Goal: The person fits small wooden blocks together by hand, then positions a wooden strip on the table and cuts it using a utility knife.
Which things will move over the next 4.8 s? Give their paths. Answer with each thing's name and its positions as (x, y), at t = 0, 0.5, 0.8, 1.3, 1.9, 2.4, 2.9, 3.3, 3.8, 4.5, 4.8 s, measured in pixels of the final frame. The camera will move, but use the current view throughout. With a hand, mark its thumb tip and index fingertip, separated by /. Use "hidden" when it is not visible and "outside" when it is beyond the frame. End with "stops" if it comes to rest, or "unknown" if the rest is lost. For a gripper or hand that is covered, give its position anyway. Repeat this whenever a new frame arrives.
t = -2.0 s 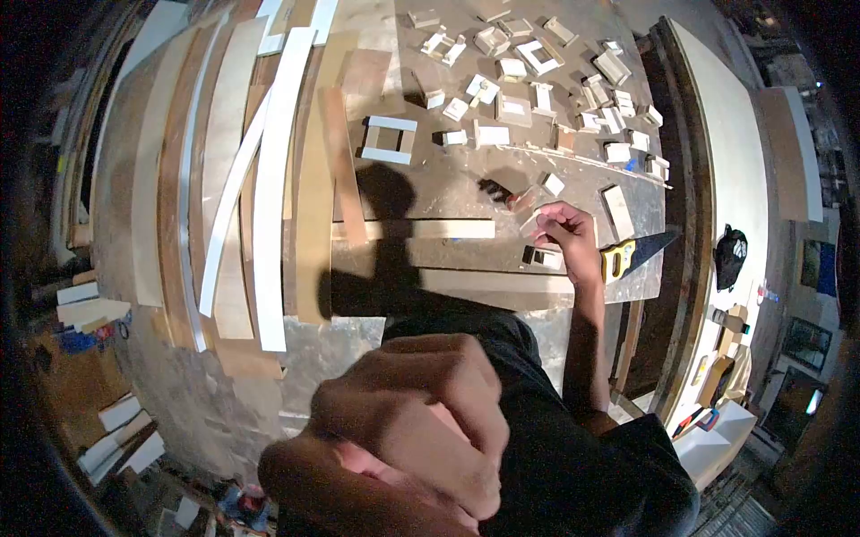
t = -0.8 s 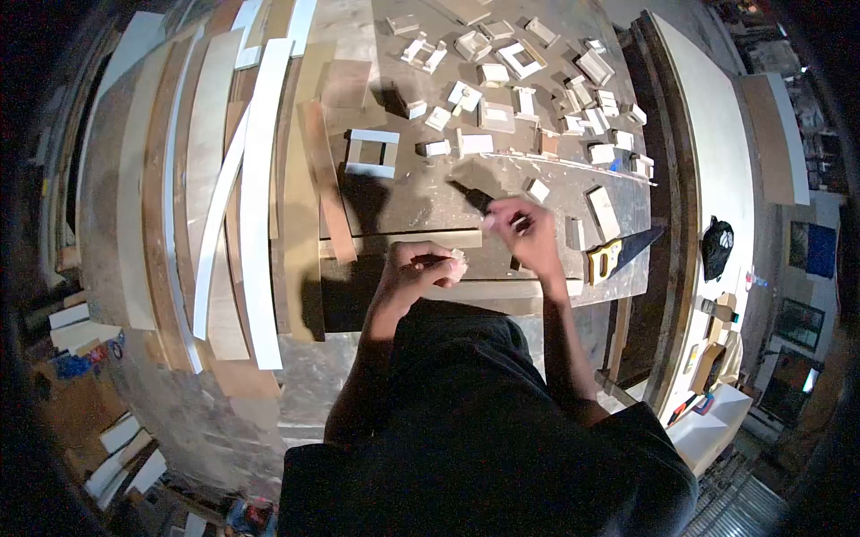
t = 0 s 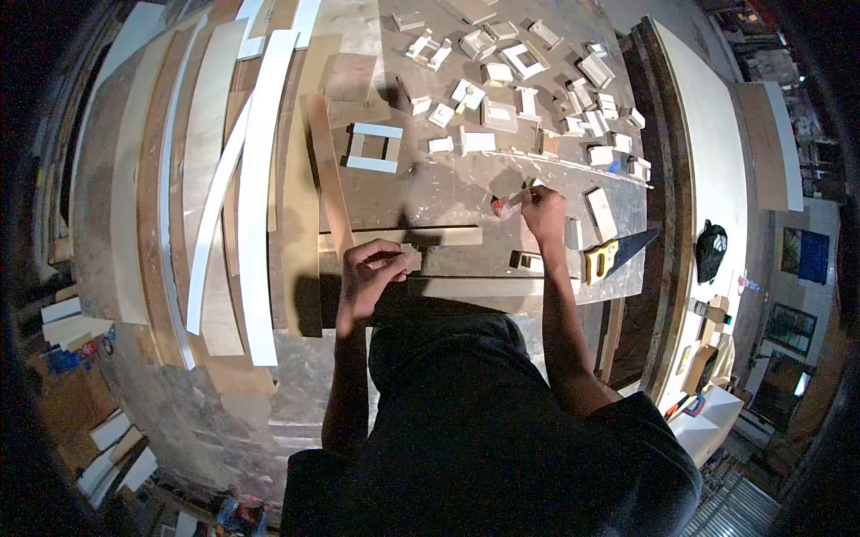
small thin wooden piece: (411, 258) (428, 251) (455, 249) (476, 281) (499, 301) (530, 325) (531, 332) (547, 359) (541, 350) (524, 327) (524, 326)
flat wooden glue stick: (517, 200) (533, 213) (544, 248) (528, 303) (537, 327) (572, 324) (570, 317) (568, 310) (545, 313) (596, 310) (578, 318)
left hand: (406, 258)/(406, 254) (416, 241)/(416, 237) (432, 237)/(432, 235) (450, 272)/(450, 271) (476, 295)/(474, 295) (508, 324)/(502, 314) (509, 339)/(505, 325) (520, 360)/(522, 355) (511, 349)/(514, 343) (497, 328)/(489, 317) (500, 327)/(494, 318)
right hand: (526, 192)/(531, 192) (566, 209)/(558, 213) (577, 258)/(581, 250) (560, 337)/(567, 341) (567, 360)/(571, 366) (618, 329)/(612, 335) (615, 321)/(611, 321) (597, 301)/(594, 303) (564, 308)/(562, 323) (599, 346)/(604, 341) (591, 347)/(571, 335)

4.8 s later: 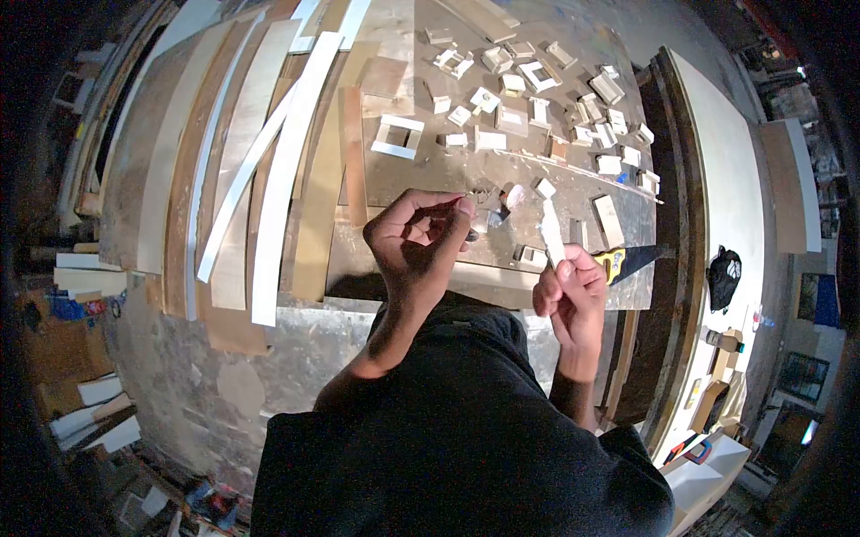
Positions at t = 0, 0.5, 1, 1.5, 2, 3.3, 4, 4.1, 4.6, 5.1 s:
small thin wooden piece: (488, 209) (549, 227) (631, 272) (647, 263) (636, 233) (631, 228) (623, 228) stops
flat wooden glue stick: (552, 235) (582, 263) (626, 274) (640, 269) (647, 243) (632, 245) (623, 246) (626, 241) (624, 250) (632, 233)
left hand: (464, 205)/(460, 199) (528, 225)/(518, 219) (610, 265)/(620, 257) (634, 256)/(636, 249) (624, 230)/(617, 220) (623, 226)/(614, 217) (616, 229)/(606, 219) stops
right hand: (567, 263)/(547, 253) (609, 280)/(609, 255) (643, 285)/(646, 267) (674, 273)/(659, 282) (678, 252)/(659, 274) (662, 248)/(646, 263) (652, 249)/(636, 259) (654, 248)/(639, 257) (655, 248)/(639, 263) (657, 240)/(644, 250)

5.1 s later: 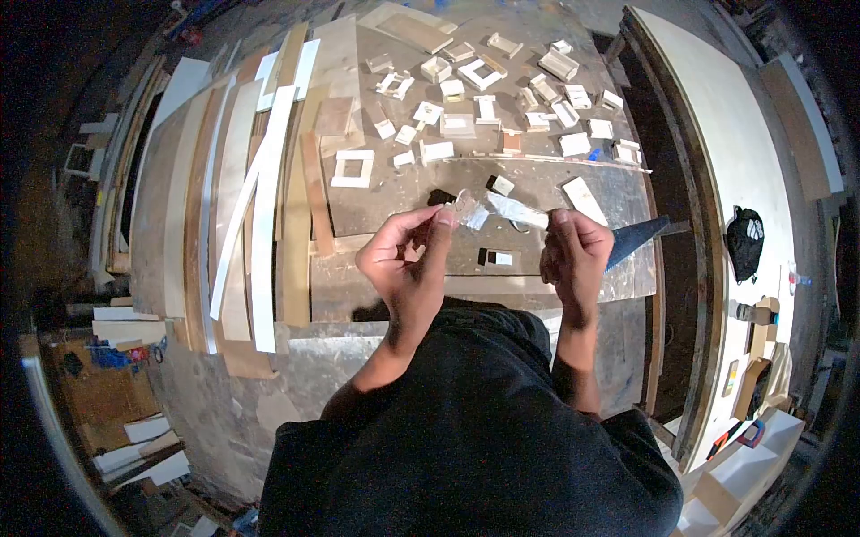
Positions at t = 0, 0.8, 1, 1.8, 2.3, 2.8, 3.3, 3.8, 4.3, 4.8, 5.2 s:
small thin wooden piece: (469, 215) (467, 205) (468, 205) (460, 196) (457, 191) (469, 189) (474, 186) (461, 187) (464, 201) (468, 207) (466, 213)
flat wooden glue stick: (520, 212) (503, 228) (519, 208) (502, 209) (492, 217) (519, 204) (510, 204) (498, 211) (514, 195) (513, 232) (511, 235)
left hand: (444, 215)/(437, 209) (443, 208)/(438, 203) (443, 206)/(438, 202) (437, 195)/(434, 191) (437, 195)/(432, 190) (449, 194)/(444, 190) (451, 188)/(447, 184) (440, 195)/(434, 187) (444, 202)/(440, 195) (447, 209)/(444, 204) (442, 220)/(438, 210)
right hand: (558, 212)/(545, 228) (548, 215)/(534, 229) (558, 205)/(544, 219) (541, 199)/(529, 216) (528, 202)/(519, 223) (556, 195)/(544, 210) (544, 189)/(536, 208) (532, 200)/(524, 223) (548, 217)/(543, 195) (545, 249)/(538, 230) (544, 247)/(538, 230)

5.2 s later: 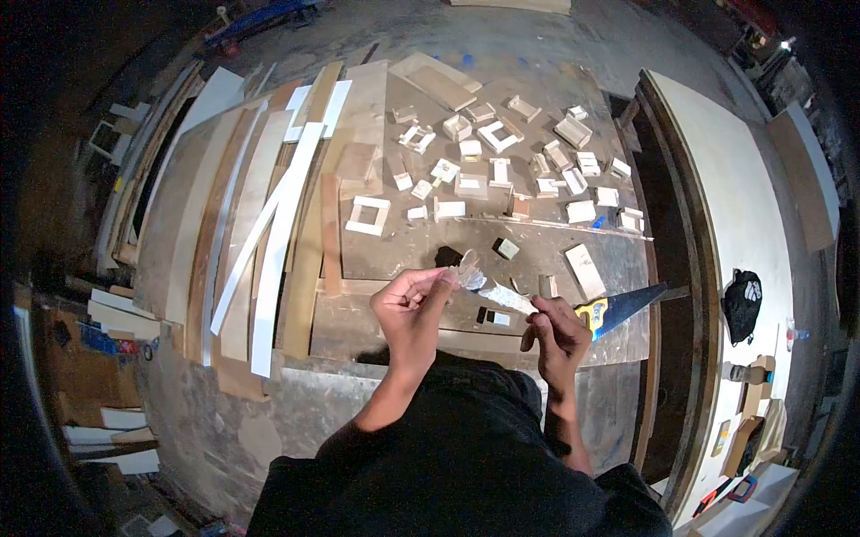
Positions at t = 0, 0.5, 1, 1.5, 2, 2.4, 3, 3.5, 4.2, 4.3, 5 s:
small thin wooden piece: (469, 278) (464, 289) (467, 294) (457, 294) (423, 288) (390, 271) (357, 256) (355, 245) (343, 259) stops
flat wooden glue stick: (508, 299) (517, 296) (497, 310) (498, 294) (446, 295) (411, 283) (392, 276) (377, 255) (454, 252) stops
left hand: (447, 281)/(445, 272) (445, 286)/(443, 279) (450, 293)/(448, 286) (436, 294)/(436, 289) (406, 288)/(404, 284) (372, 268)/(372, 266) (341, 253)/(342, 252) (340, 243)/(342, 241) (331, 253)/(333, 252) stops
right hand: (537, 313)/(533, 297) (542, 314)/(537, 299) (530, 321)/(526, 306) (523, 310)/(518, 297) (477, 310)/(473, 296) (450, 301)/(448, 285) (425, 297)/(427, 279) (408, 274)/(408, 259) (475, 259)/(482, 255) (472, 260)/(477, 258) (462, 259)/(473, 237)

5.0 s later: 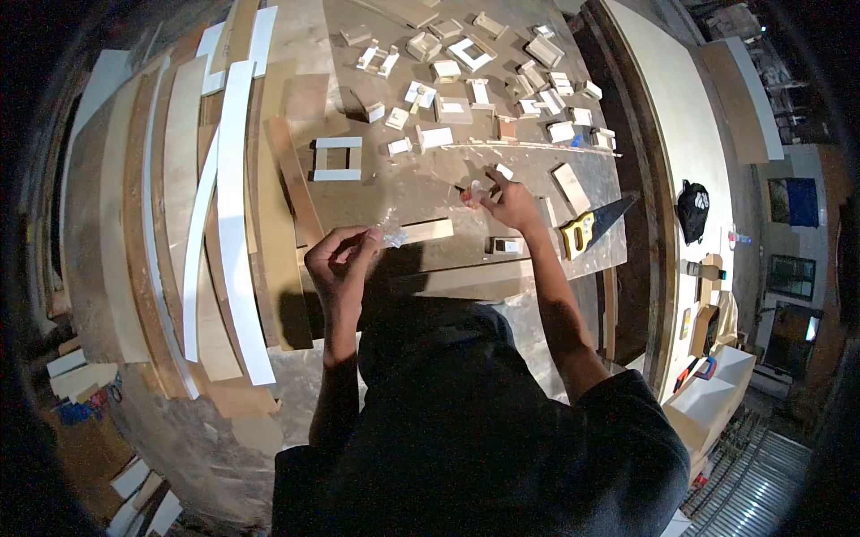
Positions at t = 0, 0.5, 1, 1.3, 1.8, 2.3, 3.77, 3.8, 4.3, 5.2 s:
small thin wooden piece: (392, 238) (407, 239) (421, 260) (417, 268) (421, 267) (472, 268) (491, 271) (491, 271) (507, 264) (518, 260)
wooden block assembly with white top: (508, 246) (508, 246) (508, 247) (508, 245) (508, 242) (492, 272) (507, 277) (507, 277) (514, 277) (524, 281)
left hand: (372, 232)/(370, 230) (387, 236)/(384, 231) (400, 244)/(399, 246) (389, 257)/(391, 247) (398, 257)/(399, 253) (461, 265)/(453, 265) (495, 285)/(483, 257) (494, 285)/(482, 256) (503, 282)/(504, 242) (520, 279)/(514, 251)
right hand: (483, 197)/(489, 172) (513, 259)/(515, 229) (518, 259)/(515, 236) (518, 257)/(516, 237) (517, 259)/(521, 238) (512, 299)/(515, 261) (519, 299)/(520, 255) (520, 298)/(521, 253) (530, 299)/(530, 256) (540, 297)/(542, 257)

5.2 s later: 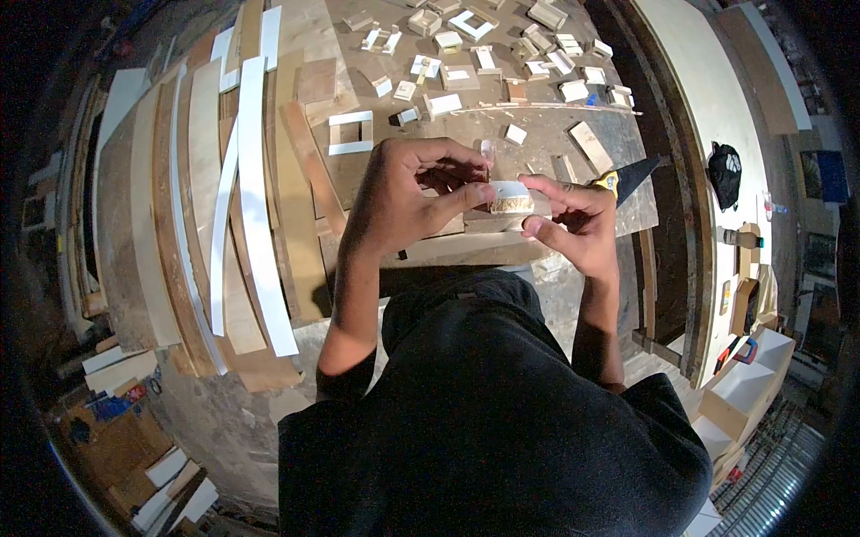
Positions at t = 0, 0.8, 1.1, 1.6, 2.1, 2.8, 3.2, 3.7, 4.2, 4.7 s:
small thin wooden piece: (488, 175) (490, 185) (491, 183) (506, 157) (503, 155) (498, 156) (497, 156) (485, 150) (460, 142) (482, 157)
wooden block assembly with white top: (508, 207) (511, 212) (513, 211) (519, 193) (514, 192) (512, 190) (511, 188) (500, 186) (474, 192) (484, 200)
left hand: (491, 193)/(486, 168) (473, 203)/(495, 153) (473, 196)/(487, 151) (496, 232)/(490, 171) (497, 222)/(485, 165) (491, 225)/(480, 172) (492, 221)/(481, 169) (485, 201)/(464, 142) (425, 183)/(451, 148) (455, 198)/(448, 143)
right hand: (527, 222)/(524, 177) (530, 227)/(526, 180) (529, 229)/(527, 181) (540, 214)/(542, 156) (545, 211)/(549, 181) (539, 218)/(549, 181) (537, 212)/(546, 178) (518, 220)/(537, 182) (511, 256)/(530, 169) (517, 251)/(525, 163)

